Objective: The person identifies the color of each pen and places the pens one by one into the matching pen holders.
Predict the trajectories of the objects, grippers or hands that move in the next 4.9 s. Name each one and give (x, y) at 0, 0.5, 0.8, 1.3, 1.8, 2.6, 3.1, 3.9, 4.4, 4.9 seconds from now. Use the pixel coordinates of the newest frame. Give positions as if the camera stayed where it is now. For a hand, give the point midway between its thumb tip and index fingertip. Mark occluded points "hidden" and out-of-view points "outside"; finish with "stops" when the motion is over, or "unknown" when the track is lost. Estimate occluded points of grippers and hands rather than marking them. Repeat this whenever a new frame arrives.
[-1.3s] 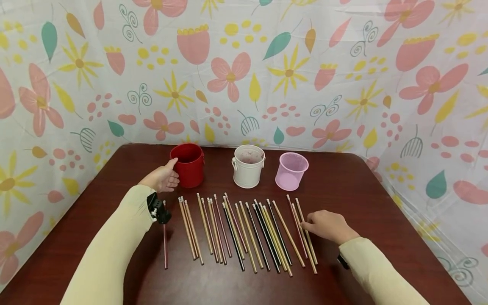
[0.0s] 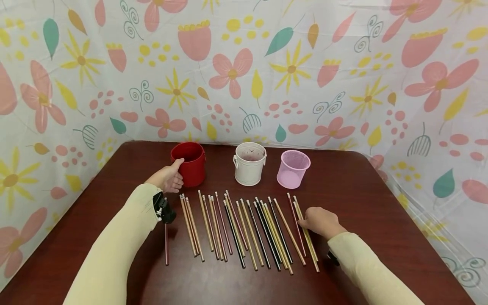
gold pencil: (307, 229) (307, 230) (306, 230) (305, 227) (314, 201) (314, 154) (318, 156) (308, 166) stops
right hand: (314, 225) (312, 226) (311, 225) (310, 224) (314, 195) (319, 154) (320, 155) (317, 164) (323, 177) (312, 217)

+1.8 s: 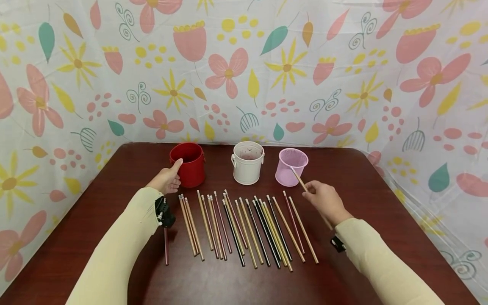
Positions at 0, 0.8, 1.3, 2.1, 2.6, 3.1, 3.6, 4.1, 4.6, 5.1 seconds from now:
gold pencil: (312, 198) (310, 151) (315, 153) (305, 163) stops
gold pencil: (303, 230) (303, 230) (303, 230) (303, 230) (303, 230) (303, 230) (302, 229) (305, 223) (304, 209) (307, 182)
right hand: (312, 192) (316, 151) (317, 152) (315, 161) (321, 174) (310, 214) (307, 216) (305, 212) (303, 199) (306, 171)

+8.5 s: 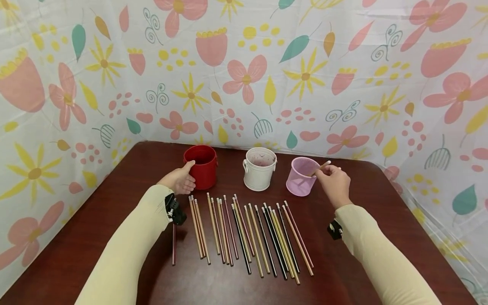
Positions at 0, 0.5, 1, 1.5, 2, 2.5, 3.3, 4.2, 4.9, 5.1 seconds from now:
dark red pencil: (299, 234) (299, 234) (299, 234) (299, 234) (299, 233) (298, 233) (296, 225) (289, 176) (290, 146) (285, 138)
right hand: (326, 172) (327, 177) (319, 193) (307, 227) (305, 226) (302, 226) (300, 220) (296, 175) (298, 147) (292, 141)

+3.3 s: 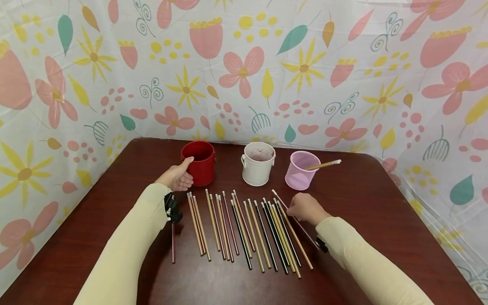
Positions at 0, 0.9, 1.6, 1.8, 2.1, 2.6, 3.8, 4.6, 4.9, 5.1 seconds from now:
dark red pencil: (296, 220) (288, 172) (289, 141) (284, 133) (259, 131) (220, 141) (207, 157) stops
right hand: (300, 215) (296, 170) (298, 142) (291, 135) (265, 133) (228, 140) (217, 155) (271, 186) (290, 204) (296, 215)

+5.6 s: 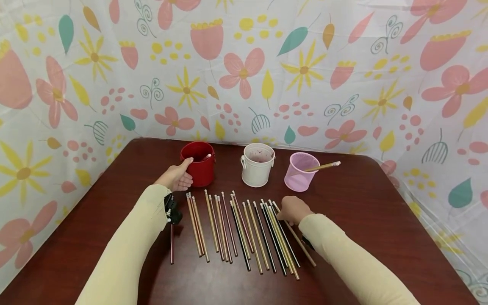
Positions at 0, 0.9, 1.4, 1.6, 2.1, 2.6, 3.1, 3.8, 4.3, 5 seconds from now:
gold pencil: (294, 234) (310, 219) (312, 196) (313, 184) (325, 147) (344, 128) (341, 150) (326, 164) (321, 167) (319, 169)
right hand: (291, 219) (303, 196) (314, 177) (320, 169) (341, 141) (371, 123) (363, 147) (340, 161) (333, 165) (326, 169)

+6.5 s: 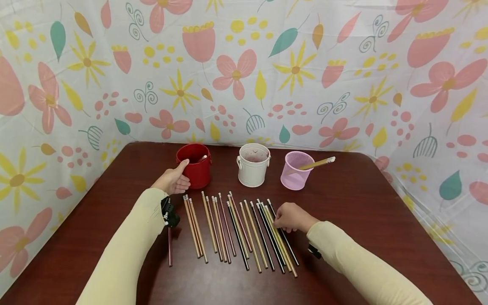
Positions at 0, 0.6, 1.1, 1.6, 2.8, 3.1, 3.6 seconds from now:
gold pencil: (281, 241) (282, 240) (280, 241) (286, 237) (294, 209) (292, 203) (297, 184)
right hand: (284, 227) (286, 227) (283, 227) (287, 224) (291, 203) (292, 200) (303, 184)

